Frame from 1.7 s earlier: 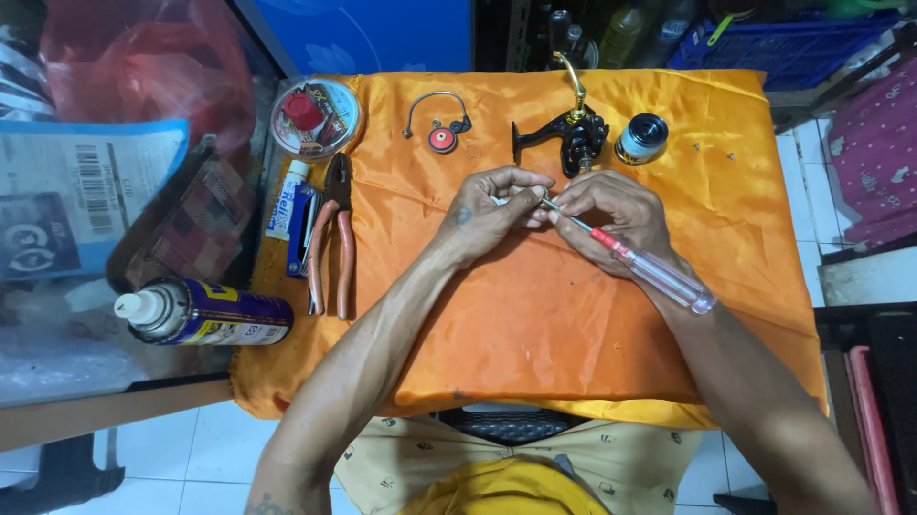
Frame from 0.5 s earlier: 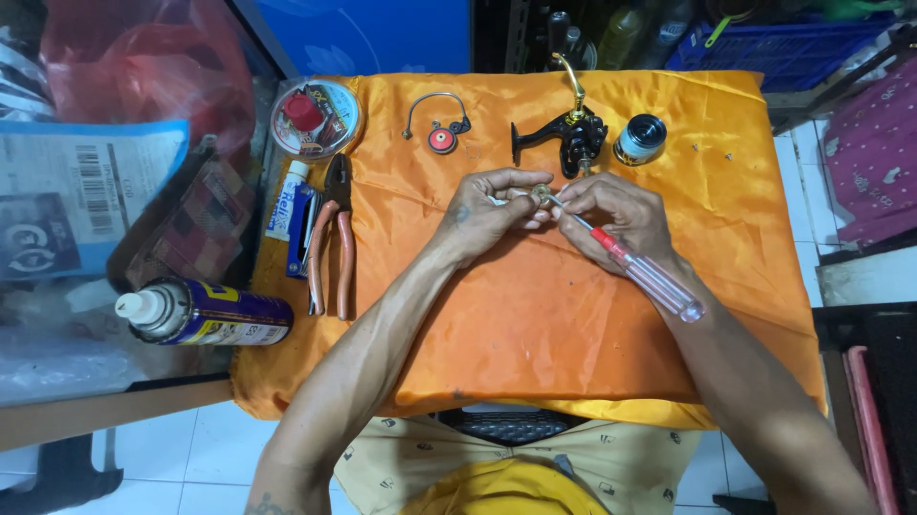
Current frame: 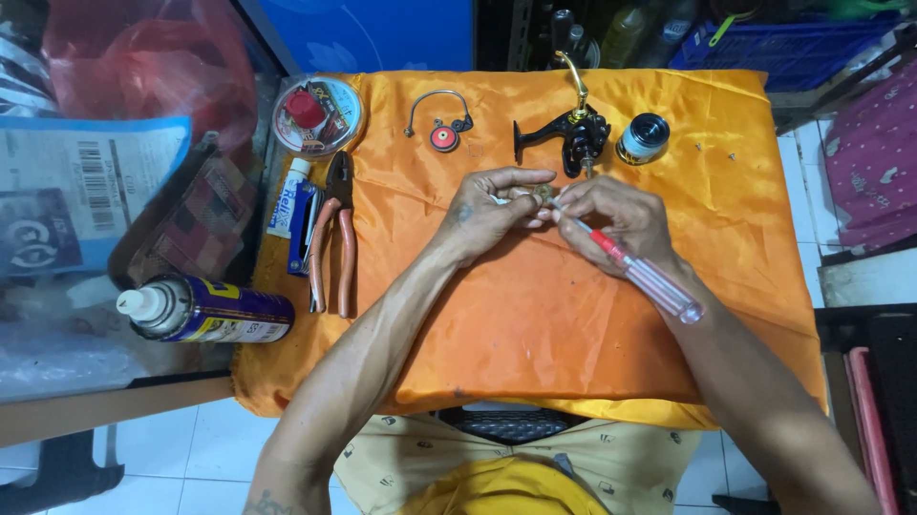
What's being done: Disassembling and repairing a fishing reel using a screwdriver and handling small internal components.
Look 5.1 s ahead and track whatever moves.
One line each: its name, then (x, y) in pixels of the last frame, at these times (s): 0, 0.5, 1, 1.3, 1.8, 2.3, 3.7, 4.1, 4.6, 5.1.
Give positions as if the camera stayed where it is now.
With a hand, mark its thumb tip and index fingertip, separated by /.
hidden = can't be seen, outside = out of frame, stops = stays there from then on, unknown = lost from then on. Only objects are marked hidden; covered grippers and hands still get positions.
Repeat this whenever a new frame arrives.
screwdriver with clear and red handle: (620, 257) (618, 259) (624, 249) (617, 258) (622, 255) (617, 259) (636, 227) (634, 232) (625, 248) (628, 243)

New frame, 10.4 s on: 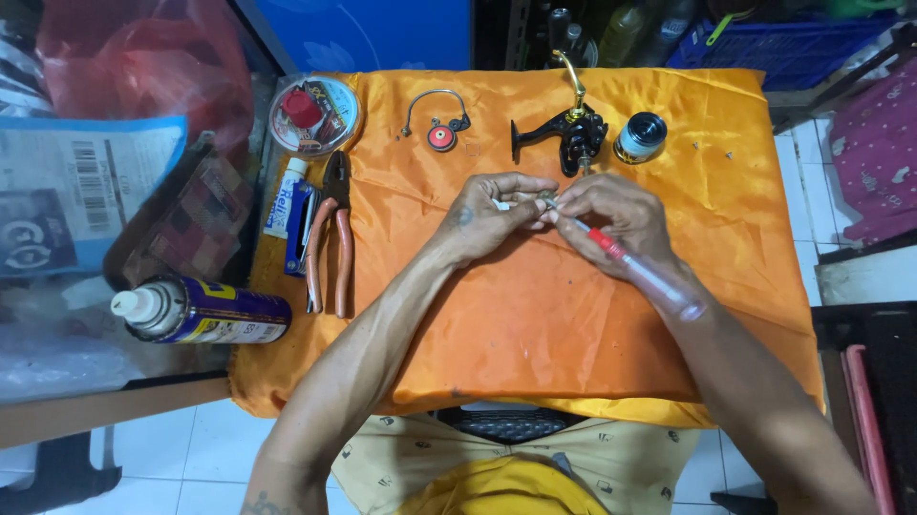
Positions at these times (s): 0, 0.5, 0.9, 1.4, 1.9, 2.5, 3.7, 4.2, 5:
screwdriver with clear and red handle: (622, 256) (625, 246) (623, 247) (624, 247) (631, 245) (625, 247) (604, 201) (600, 207) (599, 208)
small round metal disc: (546, 197) (546, 198) (545, 197) (548, 197) (551, 197) (548, 192) (501, 149) (527, 150) (535, 170)
wad of white tissue: (502, 205) (501, 205) (501, 206) (504, 205) (504, 203) (497, 200) (474, 193) (484, 197) (562, 167)
left hand: (540, 205)/(546, 183) (540, 204)/(548, 181) (541, 206)/(547, 182) (542, 207)/(548, 183) (540, 202)/(548, 180) (538, 194)/(546, 173) (478, 144)/(499, 128) (472, 132)/(519, 130) (507, 161)/(544, 148)
right hand: (557, 215)/(568, 214) (560, 211)/(569, 209) (556, 212)/(565, 210) (554, 214)/(565, 210) (563, 209)/(572, 203) (561, 210)/(569, 207) (588, 218)/(598, 195) (569, 217)/(584, 189) (569, 185)/(570, 173)

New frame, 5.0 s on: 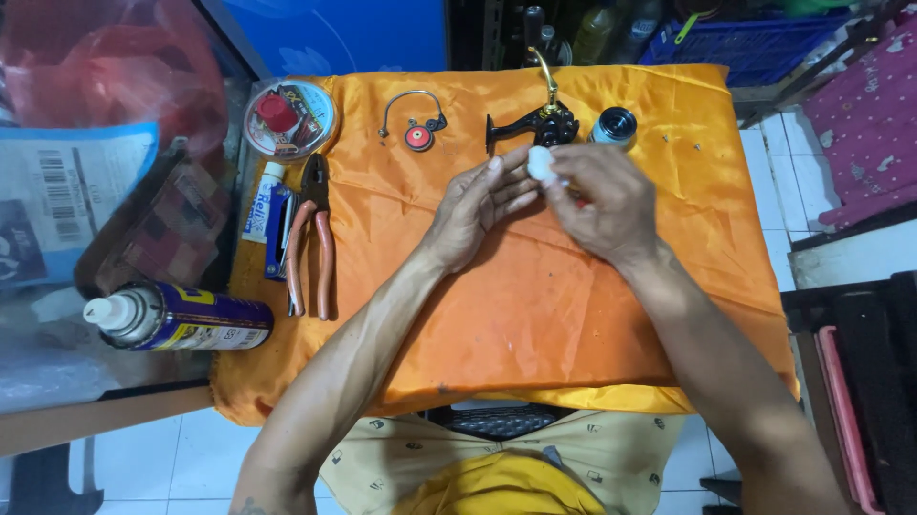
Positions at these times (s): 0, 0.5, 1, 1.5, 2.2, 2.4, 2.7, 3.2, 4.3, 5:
small round metal disc: (516, 169) (521, 181) hidden hidden hidden hidden (525, 180) hidden (530, 187) (524, 182)
wad of white tissue: (542, 164) (530, 191) (538, 179) (525, 191) (552, 176) (553, 174) (536, 172) (539, 192) (549, 191) (544, 200)
left hand: (488, 160)/(524, 147) (522, 178)/(530, 161) (477, 152)/(522, 146) (470, 158)/(523, 135) (535, 202)/(529, 171) (534, 201)/(526, 170) (521, 188)/(518, 167) (519, 195)/(513, 157) (532, 189)/(542, 183) (514, 173)/(525, 171)
right hand: (549, 182)/(550, 170) (528, 192)/(524, 172) (544, 189)/(534, 160) (530, 197)/(514, 174) (536, 181)/(539, 157) (536, 179)/(542, 159) (548, 173)/(535, 162) (526, 196)/(524, 173) (533, 190)/(527, 166) (541, 184)/(537, 166)

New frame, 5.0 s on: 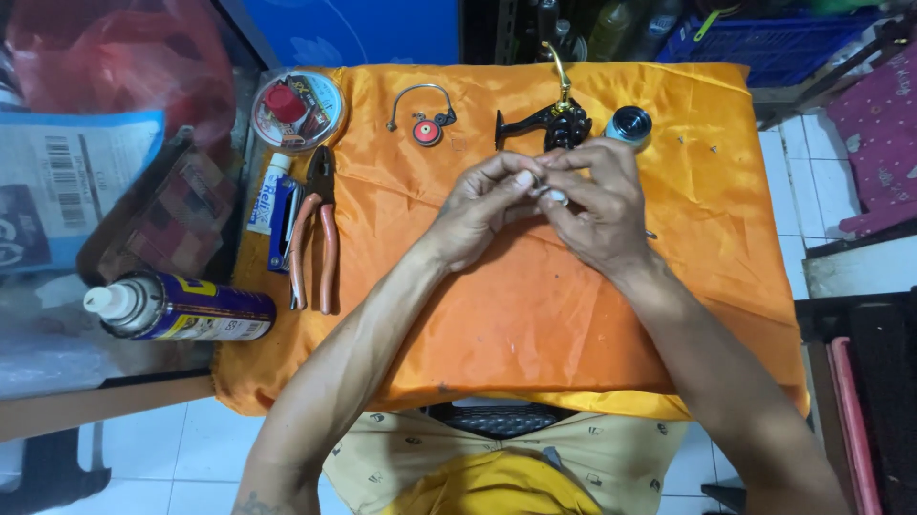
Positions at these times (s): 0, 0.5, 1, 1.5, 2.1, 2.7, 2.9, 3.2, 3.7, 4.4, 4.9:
small round metal disc: (533, 176) (513, 150) hidden hidden hidden (543, 175) (541, 180) (517, 154) (508, 146) (519, 150) hidden
wad of white tissue: (553, 195) (555, 168) (528, 182) (520, 189) (519, 182) (498, 189) (499, 190) (476, 169) (470, 161) (483, 163) hidden
blue and yellow spray can: (189, 308) (189, 308) (189, 308) (189, 308) (189, 308) (189, 308) (189, 308) (189, 308) (189, 308) (189, 308) (376, 207)
left hand: (524, 166)/(534, 164) (505, 150)/(513, 130) (518, 161)/(541, 147) (515, 161)/(533, 146) (526, 180)/(534, 124) (539, 185)/(542, 156) (526, 169)/(527, 146) (501, 148)/(503, 137) (501, 146)/(500, 133) (515, 151)/(513, 141) (503, 155)/(511, 133)
right hand: (551, 179)/(548, 160) (554, 172)/(553, 139) (538, 181)/(527, 164) (539, 185)/(535, 158) (555, 176)/(550, 162) (549, 175)/(547, 161) (549, 178)/(550, 160) (551, 180)/(558, 159) (529, 199)/(530, 169) (151, 370)/(113, 253) (320, 245)/(302, 131)

